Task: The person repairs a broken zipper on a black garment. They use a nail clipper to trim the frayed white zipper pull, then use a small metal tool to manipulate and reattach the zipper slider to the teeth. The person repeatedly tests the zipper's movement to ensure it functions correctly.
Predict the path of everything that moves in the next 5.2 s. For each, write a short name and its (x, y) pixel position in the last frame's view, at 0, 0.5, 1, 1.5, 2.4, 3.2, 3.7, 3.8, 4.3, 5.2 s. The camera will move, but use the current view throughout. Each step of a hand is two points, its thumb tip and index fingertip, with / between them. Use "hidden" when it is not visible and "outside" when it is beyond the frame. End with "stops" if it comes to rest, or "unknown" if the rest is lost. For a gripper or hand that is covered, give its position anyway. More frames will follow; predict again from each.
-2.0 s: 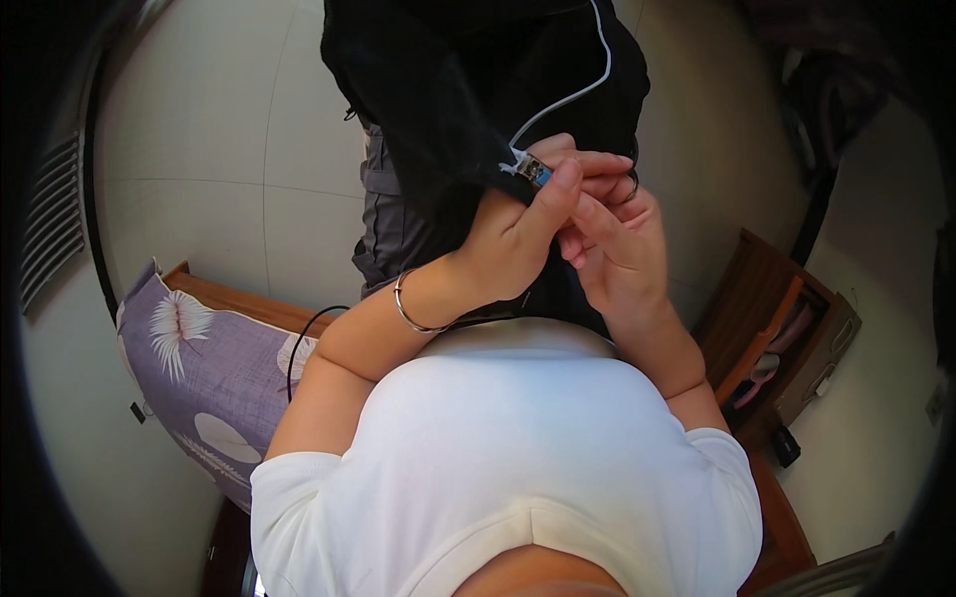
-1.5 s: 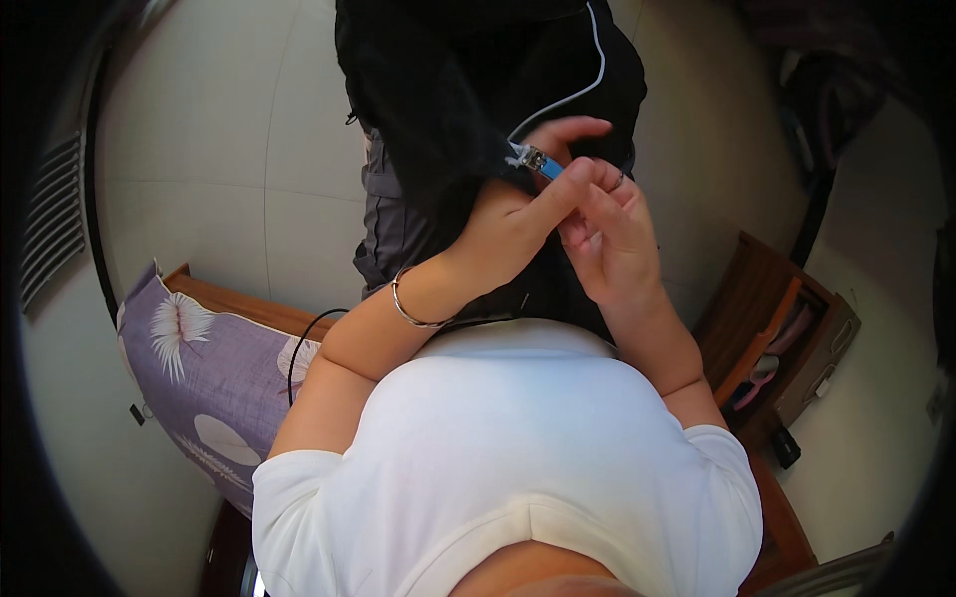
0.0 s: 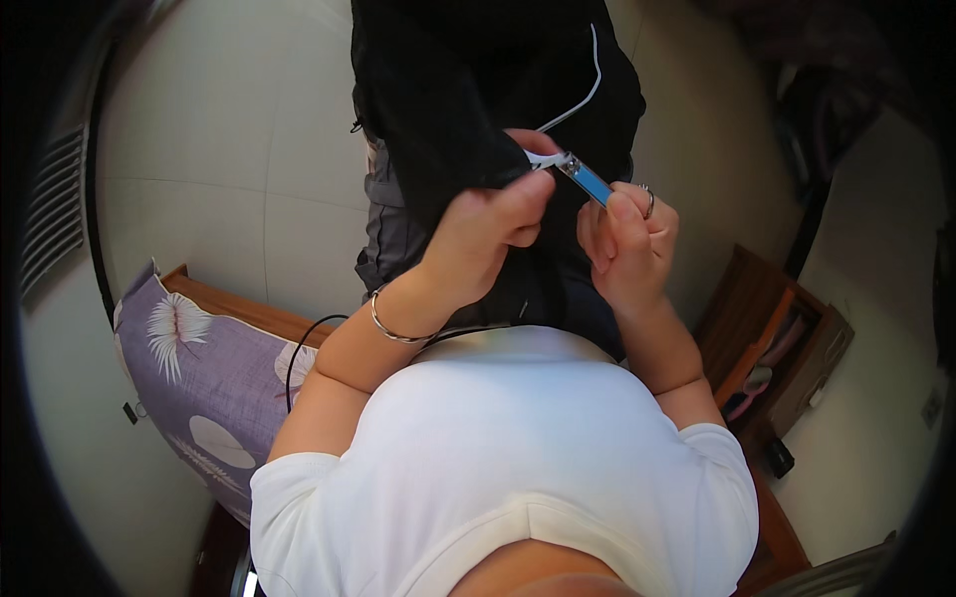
black garment with white zipper: (485, 82) (483, 86) (478, 91) (478, 91) (477, 96) (472, 92) (464, 90) (461, 89) (463, 89) (498, 47)
blue nail clipper: (587, 181) (583, 199) (585, 202) (584, 198) (576, 197) (622, 207) (610, 212) (597, 216) (591, 206) (652, 230)
left hand: (524, 155)/(560, 155) (534, 160)/(532, 195) (533, 173)/(540, 192) (538, 178)/(545, 178) (534, 169)/(544, 178) (520, 154)/(533, 182) (571, 244)/(573, 176) (564, 234)/(566, 178) (544, 200)/(540, 184) (612, 215)/(617, 221)
right hand: (603, 197)/(609, 251) (613, 199)/(629, 259) (616, 201)/(635, 259) (610, 207)/(627, 260) (606, 205)/(621, 259) (652, 206)/(663, 256) (635, 214)/(625, 256) (624, 214)/(617, 257) (624, 221)/(592, 264) (633, 235)/(651, 227)

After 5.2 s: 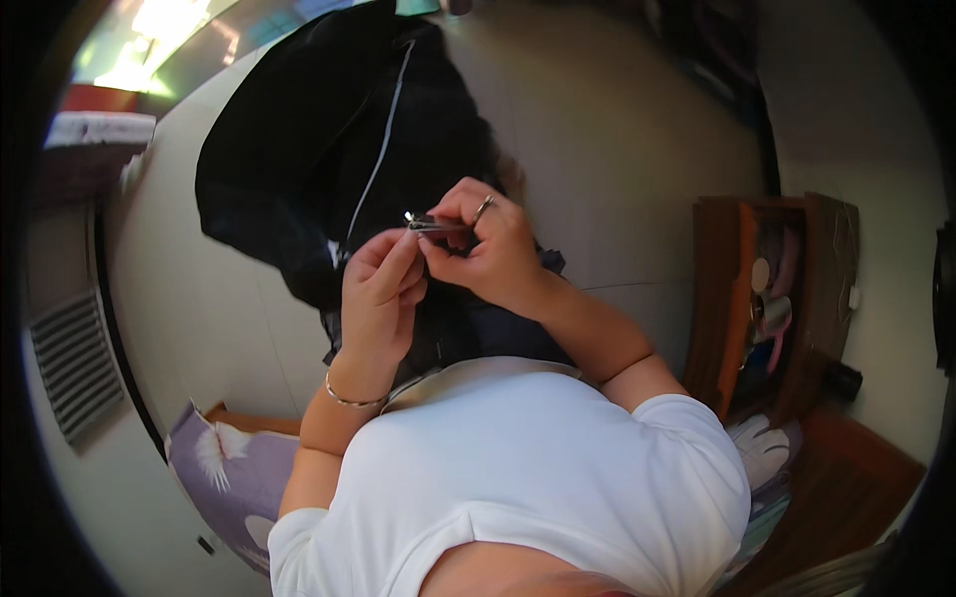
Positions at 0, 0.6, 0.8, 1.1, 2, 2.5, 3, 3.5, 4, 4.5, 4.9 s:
black garment with white zipper: (344, 149) (350, 144) (350, 144) (350, 144) (350, 144) (350, 144) (352, 168) (340, 180) (349, 186) (343, 193) (330, 187)
blue nail clipper: (435, 227) (760, 274) (792, 283) (821, 291) hidden hidden hidden hidden hidden hidden hidden
small metal zipper slider: hidden hidden hidden hidden (343, 240) (408, 204) (382, 233) (347, 226) (331, 248) (351, 201) (346, 212)
left hand: (411, 233)/(422, 236) (412, 246)/(431, 263) (404, 243)/(422, 261) (398, 242)/(427, 238) (235, 237)/(303, 135) (342, 310)/(367, 304) (337, 257)/(353, 260) (309, 248)/(314, 233) (308, 242)/(321, 271) (310, 261)/(332, 269) (301, 261)/(321, 269)
right hand: (434, 239)/(442, 225) (826, 261)/(827, 269) (810, 292)/(820, 299) (838, 283)/(853, 293) (369, 243)/(356, 220) (411, 194)/(389, 197) (386, 241)/(370, 232) (353, 239)/(341, 213) (338, 255)/(332, 240) (358, 209)/(347, 194) (360, 205)/(349, 202)

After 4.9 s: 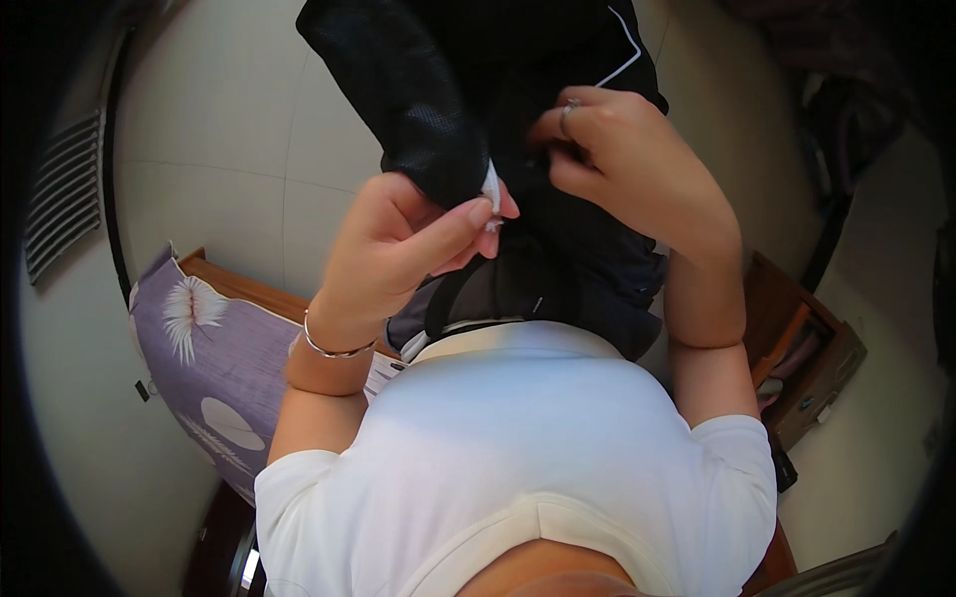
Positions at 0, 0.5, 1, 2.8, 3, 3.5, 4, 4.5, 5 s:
black garment with white zipper: (475, 78) (503, 84) (506, 92) (523, 91) (522, 92) (524, 89) stops
small metal zipper slider: (584, 168) (587, 197) (577, 204) (560, 214) (564, 211) (566, 209) (558, 209) (553, 198) (559, 192)
left hand: (489, 202)/(505, 219) (534, 196)/(553, 202) (549, 208)/(559, 203) (543, 214)/(554, 209) (544, 215)/(552, 213) (541, 216)/(554, 215) (539, 208)/(546, 215) (534, 214)/(534, 231) (527, 202)/(544, 225)
right hand: (568, 149)/(547, 132) (600, 216)/(596, 171) (582, 214)/(596, 188) (572, 229)/(576, 209) (572, 224)/(581, 207) (566, 221)/(584, 208) (572, 221)/(577, 206) (563, 209)/(570, 194) (567, 199)/(574, 184)

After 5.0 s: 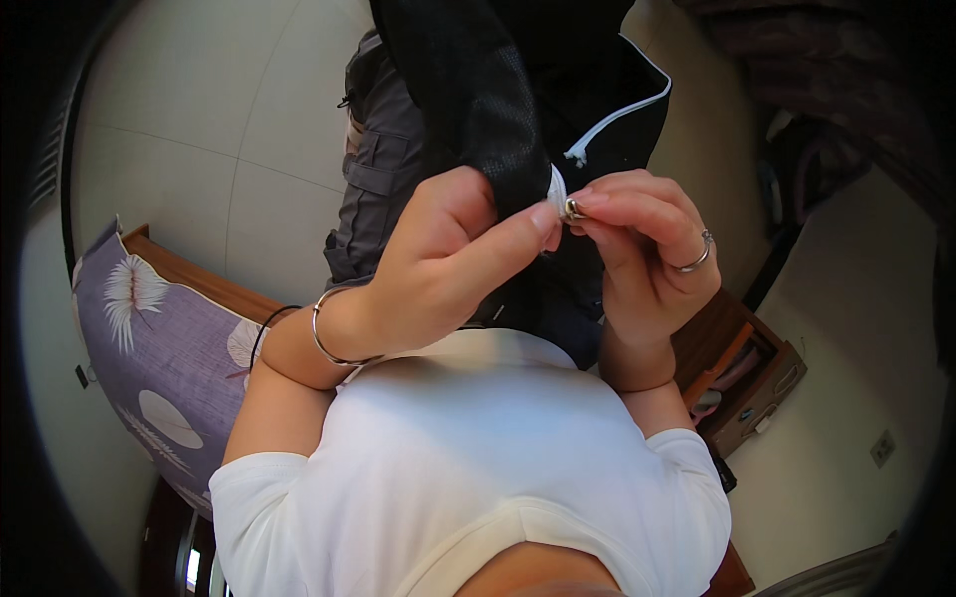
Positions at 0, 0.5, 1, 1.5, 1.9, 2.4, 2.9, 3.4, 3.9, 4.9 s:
black garment with white zipper: (523, 90) (517, 87) (515, 88) (514, 89) (510, 88) (510, 92) (508, 91) (509, 92) (487, 87) outside
small metal zipper slider: (572, 210) (572, 215) (567, 225) (566, 222) (576, 202) (572, 198) (557, 189) (546, 176) (522, 155) outside
left hand: (549, 217)/(556, 241) (541, 210)/(521, 248) (542, 217)/(520, 246) (542, 220)/(511, 252) (545, 200)/(534, 247) (534, 179)/(497, 252) (521, 177)/(465, 235) (508, 168)/(452, 229) (484, 209)/(441, 179) outside
right hand: (576, 218)/(591, 205) (570, 217)/(594, 209) (567, 219)/(590, 207) (570, 211)/(595, 207) (583, 202)/(594, 187) (574, 188)/(589, 174) (579, 178)/(586, 163) (567, 164)/(570, 147) (532, 138)/(536, 130) outside

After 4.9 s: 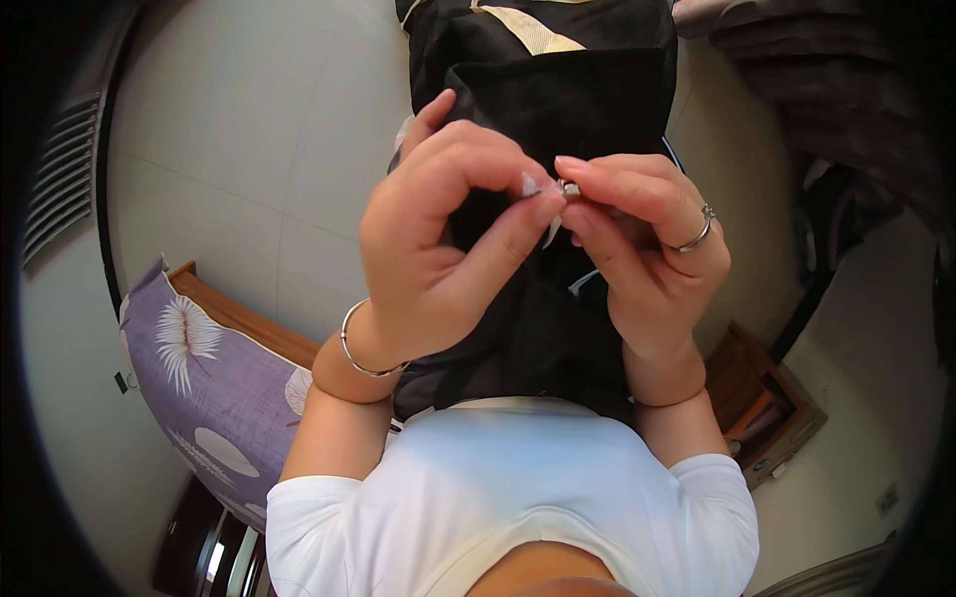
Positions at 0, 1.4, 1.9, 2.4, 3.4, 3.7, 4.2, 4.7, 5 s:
black garment with white zipper: (553, 97) (533, 166) (540, 176) (542, 167) (547, 165) (544, 165) (554, 212) (570, 339) (565, 386)
small metal zipper slider: (569, 190) (544, 288) (546, 284) (535, 262) (525, 267) (530, 262) (568, 319) (538, 448) (565, 458)
left hand: (536, 200)/(525, 196) (528, 279)/(503, 271) (522, 276)/(506, 273) (512, 261)/(501, 259) (499, 263)/(487, 256) (503, 269)/(500, 260) (509, 335)/(508, 332) (495, 439)/(516, 479) (498, 461)/(521, 504)
right hand: (559, 214)/(573, 174) (550, 285)/(555, 263) (559, 279)/(562, 263) (564, 252)/(549, 248) (550, 290)/(541, 257) (554, 259)/(551, 250) (585, 326)/(587, 310) (560, 440)/(566, 443) (576, 457)/(582, 461)

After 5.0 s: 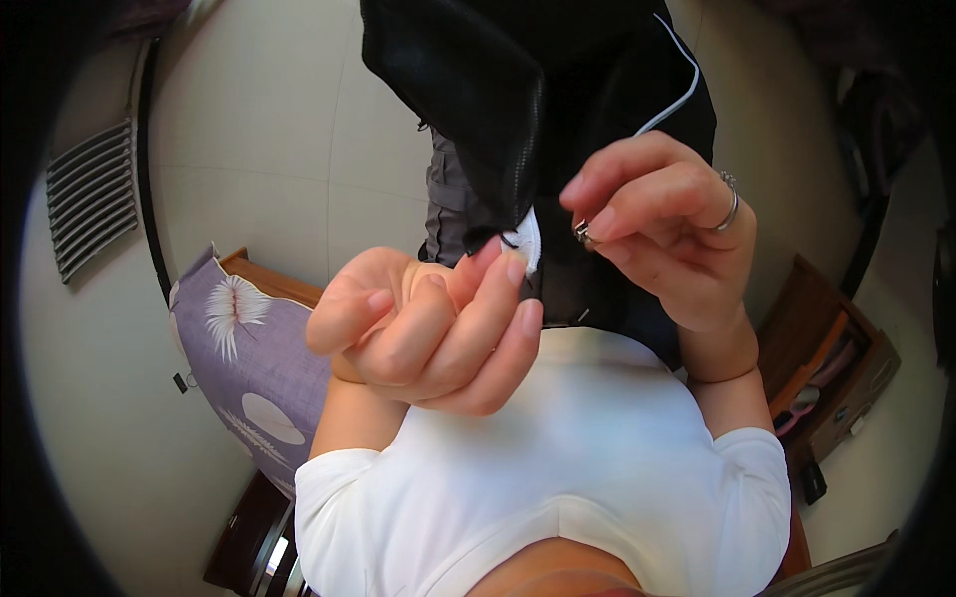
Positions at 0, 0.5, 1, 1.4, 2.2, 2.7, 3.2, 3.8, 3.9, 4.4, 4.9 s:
black garment with white zipper: (538, 90) (539, 115) (554, 88) (588, 59) (540, 71) (547, 88) (544, 95) (534, 107) (529, 108) (522, 110) (520, 108)
small metal zipper slider: (583, 233) (548, 265) hidden hidden (537, 249) (615, 219) (633, 213) (618, 211) (615, 212) (585, 203) (582, 221)
left hand: (484, 242)/(525, 318) (510, 297)/(540, 319) (530, 252)/(494, 262) (556, 60)/(488, 7) (501, 211)/(513, 240) (526, 160)/(561, 223) (561, 184)/(566, 208) (552, 188)/(559, 193) (549, 187)/(562, 190) (550, 199)/(566, 195) (547, 200)/(566, 193)
right hand: (601, 240)/(606, 229) (574, 268)/(560, 255) (533, 310)/(530, 307) (504, 268)/(500, 263) (559, 254)/(567, 247) (629, 233)/(631, 210) (644, 230)/(638, 183) (629, 230)/(623, 202) (625, 225)/(619, 194) (606, 219)/(601, 185) (598, 230)/(603, 192)

